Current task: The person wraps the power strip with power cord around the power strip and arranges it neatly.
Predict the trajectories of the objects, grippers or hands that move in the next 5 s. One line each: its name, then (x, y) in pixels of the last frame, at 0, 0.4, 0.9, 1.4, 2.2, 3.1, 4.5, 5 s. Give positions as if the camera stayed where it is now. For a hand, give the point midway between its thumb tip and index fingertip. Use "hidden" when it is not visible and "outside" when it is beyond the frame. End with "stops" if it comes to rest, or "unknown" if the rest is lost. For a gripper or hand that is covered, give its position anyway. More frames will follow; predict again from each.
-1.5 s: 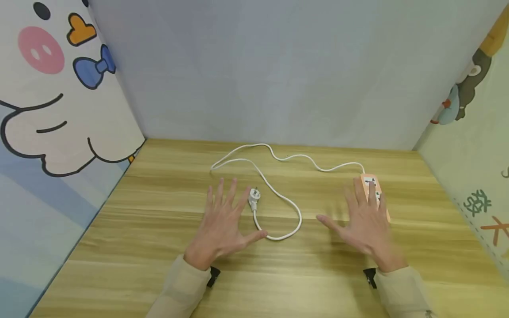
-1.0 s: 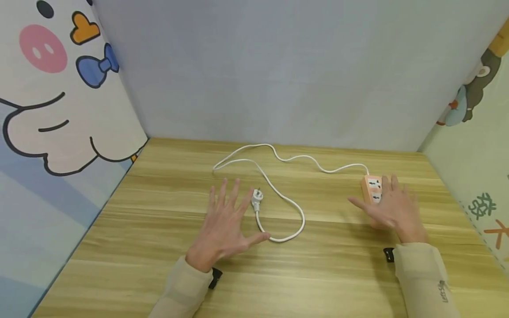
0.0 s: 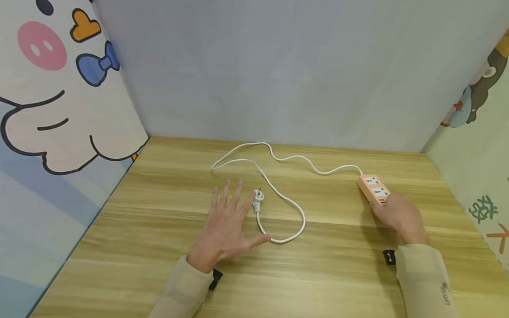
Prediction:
peach power strip with white cord: (378, 193) (372, 175) (356, 156) (348, 164) (338, 183) (310, 232) (319, 194) (329, 181)
right hand: (370, 204) (365, 182) (351, 166) (344, 177) (335, 193) (308, 235) (314, 203) (325, 192)

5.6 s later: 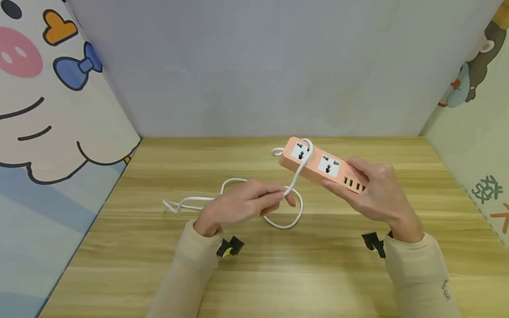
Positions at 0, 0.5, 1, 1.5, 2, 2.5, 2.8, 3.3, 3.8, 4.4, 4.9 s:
peach power strip with white cord: (324, 167) (328, 165) (328, 169) (324, 186) (314, 202) (308, 213) (306, 218) (302, 218) (300, 208) (303, 193) (315, 175)
left hand: (284, 199) (278, 200) (281, 191) (265, 197) (261, 192) (270, 189) (269, 188) (269, 187) (271, 184) (276, 182) (284, 197)
right hand: (323, 178) (325, 175) (326, 179) (320, 190) (310, 206) (303, 214) (302, 222) (302, 222) (303, 216) (305, 202) (317, 187)

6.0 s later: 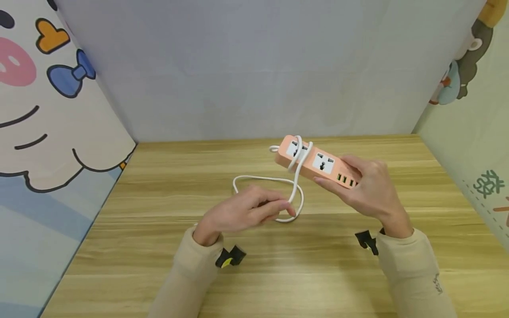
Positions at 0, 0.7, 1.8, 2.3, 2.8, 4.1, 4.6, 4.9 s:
peach power strip with white cord: (319, 164) (317, 170) (308, 190) (302, 205) (298, 220) (294, 219) (297, 207) (296, 201)
left hand: (286, 207) (273, 210) (264, 192) (261, 192) (269, 195) (272, 194) (274, 190) (276, 191)
right hand: (319, 177) (315, 179) (304, 194) (298, 209) (292, 221) (294, 224) (299, 215) (300, 209)

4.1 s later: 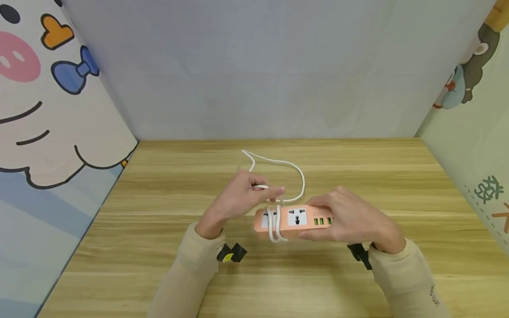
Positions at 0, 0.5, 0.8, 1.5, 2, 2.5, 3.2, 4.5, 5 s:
peach power strip with white cord: (297, 221) (300, 208) (299, 202) (302, 187) (310, 173) (318, 165) (316, 176) (303, 233) (300, 250)
left hand: (275, 195) (277, 191) (279, 192) (282, 192) (289, 201) (292, 207) (283, 215) (274, 199) (276, 203)
right hand: (297, 225) (302, 216) (303, 211) (304, 197) (307, 183) (315, 176) (313, 184) (301, 232) (300, 250)

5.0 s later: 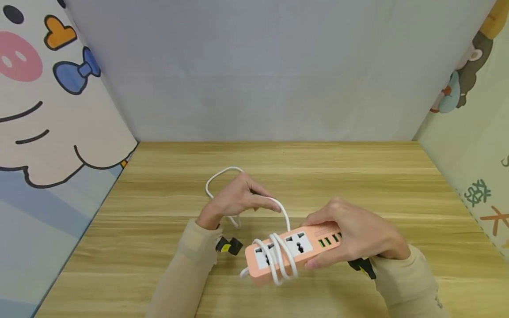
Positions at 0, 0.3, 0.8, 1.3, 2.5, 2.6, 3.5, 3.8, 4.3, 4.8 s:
peach power strip with white cord: (297, 250) (296, 245) (293, 230) (294, 219) (295, 201) (296, 201) (298, 189) (298, 185) (300, 181) (303, 176)
left hand: (274, 204) (273, 199) (270, 194) (276, 193) (280, 193) (280, 194) (281, 196) (282, 196) (284, 198) (286, 204)
right hand: (297, 250) (297, 245) (294, 233) (297, 224) (298, 210) (298, 210) (296, 197) (296, 193) (297, 189) (300, 186)

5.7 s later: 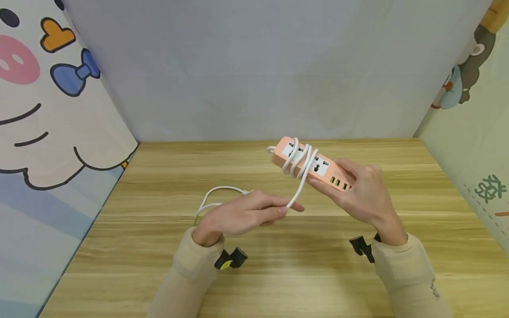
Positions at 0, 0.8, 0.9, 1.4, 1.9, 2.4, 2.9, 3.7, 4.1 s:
peach power strip with white cord: (313, 164) (314, 169) (314, 169) (312, 171) (311, 173) (308, 175) (309, 181) (307, 202) (305, 217)
left hand: (290, 208) (291, 207) (289, 208) (289, 206) (290, 204) (289, 203) (288, 199) (280, 204) (273, 206)
right hand: (312, 178) (311, 179) (310, 179) (309, 180) (307, 182) (304, 183) (304, 187) (303, 205) (302, 217)

